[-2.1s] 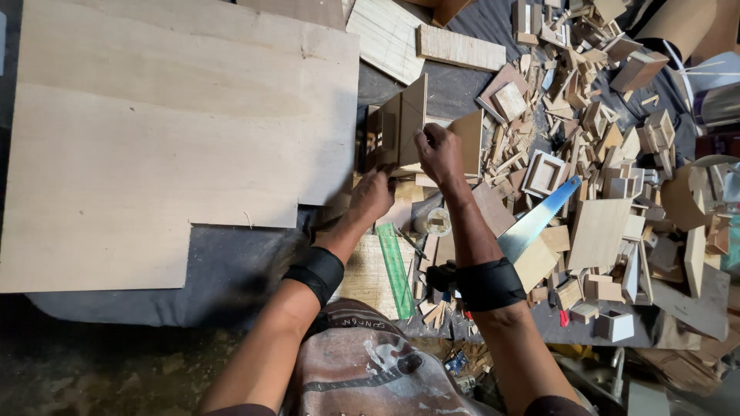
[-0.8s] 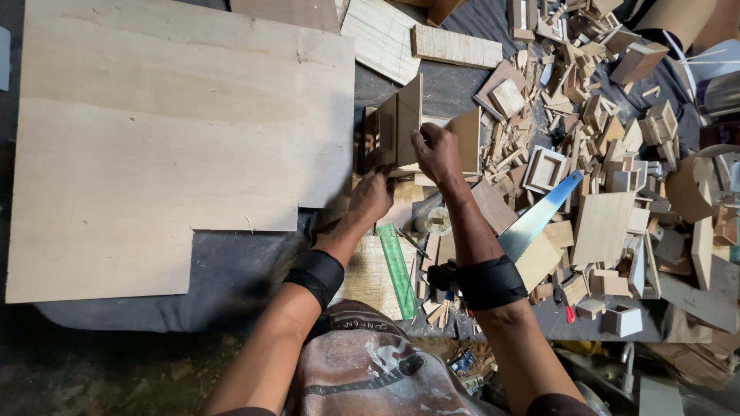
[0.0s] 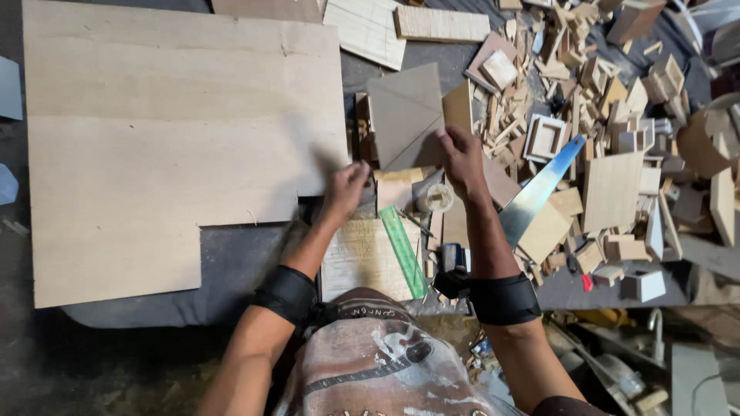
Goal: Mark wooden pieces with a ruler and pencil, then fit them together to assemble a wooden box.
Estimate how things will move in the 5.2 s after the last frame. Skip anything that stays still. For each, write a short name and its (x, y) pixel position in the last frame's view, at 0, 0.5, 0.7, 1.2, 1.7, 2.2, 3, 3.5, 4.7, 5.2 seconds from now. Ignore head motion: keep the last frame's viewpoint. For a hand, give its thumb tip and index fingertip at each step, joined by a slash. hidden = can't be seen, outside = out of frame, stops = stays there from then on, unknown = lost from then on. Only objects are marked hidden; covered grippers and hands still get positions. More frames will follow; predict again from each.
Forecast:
small plywood panel with pencil triangle: (407, 117) (357, 190) (366, 196) (338, 240) (321, 257) (320, 264) (322, 259) (321, 261) (321, 268) (321, 285)
green plastic ruler: (404, 252) (404, 252) (404, 252) (404, 252) (404, 252) (370, 257) (393, 272) (405, 274) (397, 267) (397, 267)
left hand: (370, 170)/(366, 163) (322, 193)/(321, 185) (328, 200)/(328, 197) (292, 224)/(299, 222) (289, 258)/(288, 250) (286, 297)/(293, 250) (295, 294)/(294, 248) (289, 294)/(298, 242) (287, 272)/(288, 254) (292, 268)/(297, 254)
right hand: (439, 131)/(433, 140) (392, 213)/(390, 204) (388, 214)/(388, 204) (366, 244)/(361, 240) (351, 273)/(356, 262) (354, 287)/(368, 267) (367, 294)/(377, 269) (367, 293)/(370, 277) (334, 298)/(354, 278) (338, 303)/(337, 308)

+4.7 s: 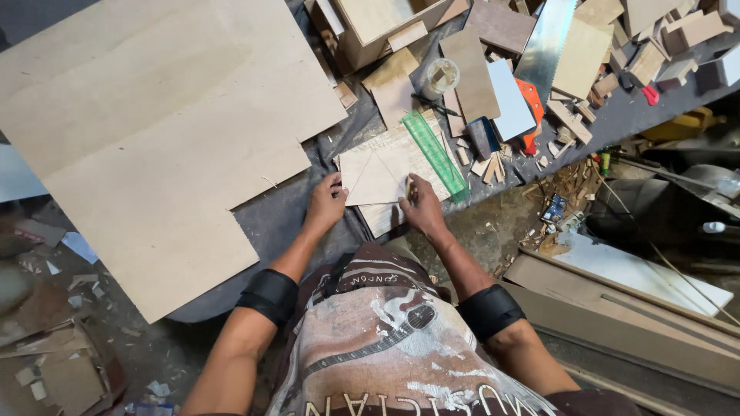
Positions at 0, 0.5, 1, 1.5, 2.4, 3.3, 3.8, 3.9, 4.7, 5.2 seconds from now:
small plywood panel with pencil triangle: (377, 174) (384, 191) (393, 139) (385, 161) (382, 173) (397, 173) (397, 173) (397, 173) (397, 173) (408, 176)
green plastic ruler: (434, 154) (434, 154) (434, 154) (434, 154) (431, 132) (457, 127) stops
left hand: (347, 191)/(340, 174) (350, 186)/(349, 170) (342, 183)/(333, 169) (342, 163)/(336, 152) (373, 194)/(368, 161) (391, 204)/(380, 161) (393, 204)/(382, 160) (393, 204)/(383, 160) (392, 201)/(385, 158) (386, 191)/(405, 164)
right hand: (400, 198)/(413, 172) (405, 201)/(407, 206) (421, 161)/(418, 166) (414, 174)/(413, 179) (431, 177)/(440, 153) (478, 110)/(513, 76) (475, 113)/(508, 82) (475, 113)/(507, 82) (475, 126)/(487, 104) (425, 170)/(426, 165)

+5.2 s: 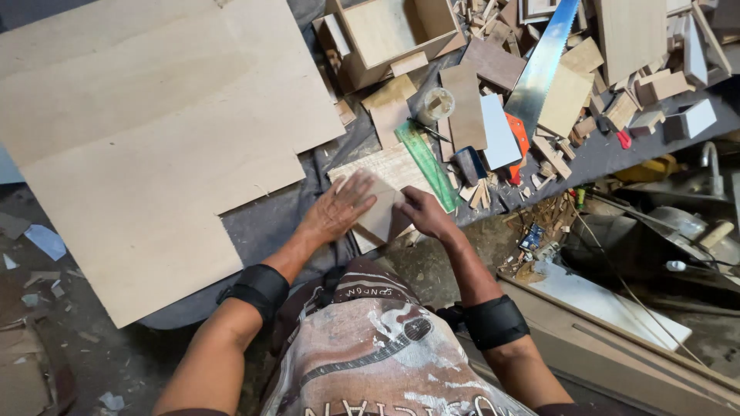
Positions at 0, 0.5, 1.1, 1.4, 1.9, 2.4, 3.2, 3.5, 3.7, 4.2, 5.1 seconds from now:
small plywood panel with pencil triangle: (380, 209) (357, 194) (342, 166) (348, 126) (365, 22) (356, 28) (354, 27) (353, 28) (354, 26) (354, 25) (354, 20)
left hand: (358, 222)/(377, 198) (337, 193)/(336, 185) (318, 167)/(320, 168) (308, 149)/(318, 147) (327, 114)/(327, 108) (340, 79)/(336, 67) (353, 92)/(331, 67) (354, 91)/(332, 67) (355, 91)/(333, 67) (355, 89)/(335, 66) (354, 88)/(342, 72)
right hand: (397, 205)/(398, 200) (381, 199)/(376, 197) (378, 181)/(378, 171) (386, 142)/(381, 134) (407, 47)/(401, 40) (392, 34)/(391, 27) (392, 33)/(393, 23) (393, 31)/(394, 23) (395, 30)/(395, 23) (397, 27)/(396, 20) (399, 25)/(399, 19)

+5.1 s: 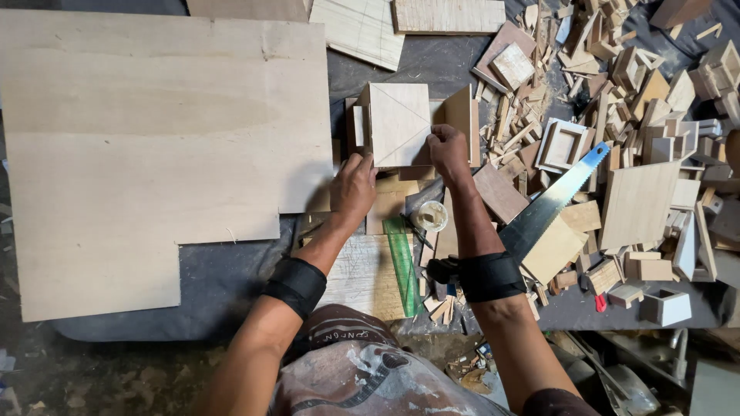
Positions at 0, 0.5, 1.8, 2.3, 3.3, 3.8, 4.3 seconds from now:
small plywood panel with pencil triangle: (400, 125) (401, 124) (433, 92) stops
left hand: (377, 171)/(372, 156) (378, 170)/(372, 155) (372, 157)/(372, 141) (261, 188)/(247, 166) (252, 200)/(240, 163) (246, 196)/(234, 165) (248, 194)/(233, 163)
right hand: (429, 135)/(430, 130) (430, 133)/(430, 129) (491, 158)/(496, 152) (390, 245)/(386, 224) (381, 253)/(387, 229) (377, 253)/(378, 231) (395, 255)/(394, 250)

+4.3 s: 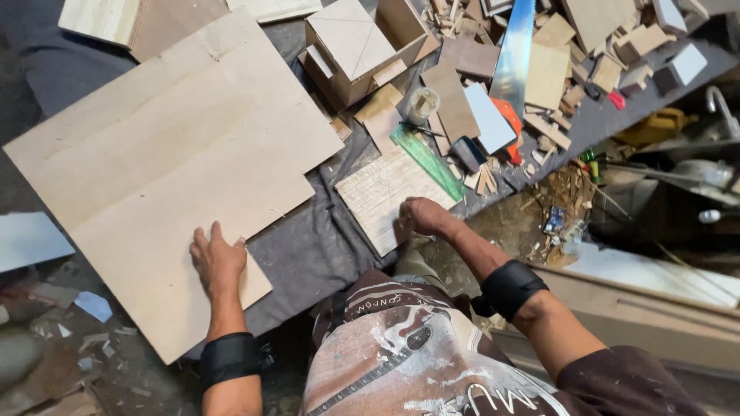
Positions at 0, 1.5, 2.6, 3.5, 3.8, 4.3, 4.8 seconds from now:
small plywood panel with pencil triangle: (350, 38) (350, 38) (350, 38) (350, 38) (350, 38) (309, 58) (307, 59)
left hand: (244, 240)/(216, 222) (305, 174)/(300, 163) (305, 174)/(298, 164) (271, 229)/(270, 224) (309, 247)/(275, 234) (315, 267)/(284, 233) (315, 265)/(286, 234)
right hand: (407, 222)/(404, 217) (384, 81)/(373, 78) (385, 83)/(378, 79) (402, 98)/(399, 92) (383, 57)/(383, 45) (348, 59)/(353, 42) (349, 61)/(349, 61)

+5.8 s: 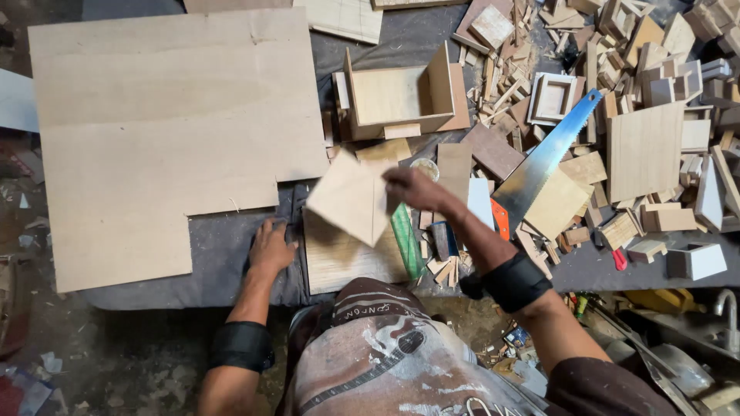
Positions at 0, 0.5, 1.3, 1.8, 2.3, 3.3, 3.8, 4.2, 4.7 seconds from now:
small plywood panel with pencil triangle: (353, 198) (355, 238) (352, 247) (345, 261) (352, 240) (425, 232) stops
large notched plywood sheet: (177, 134) (177, 134) (177, 134) (177, 134) (187, 125) (251, 157) (216, 136) (290, 75) (397, 33)
left hand: (297, 245)/(285, 221) (326, 225)/(324, 217) (310, 242)/(311, 243) (300, 255)/(307, 251) (158, 258)/(120, 254) (144, 234)/(150, 249) (128, 259)/(143, 253) (185, 158)/(189, 148) (285, 63)/(287, 39)
right hand: (387, 187)/(381, 181) (383, 230)/(379, 223) (418, 265)/(417, 254) (369, 265)/(366, 237) (389, 238)/(385, 219) (352, 200)/(353, 199) (348, 162)/(345, 153) (454, 84)/(443, 108) outside/(564, 27)

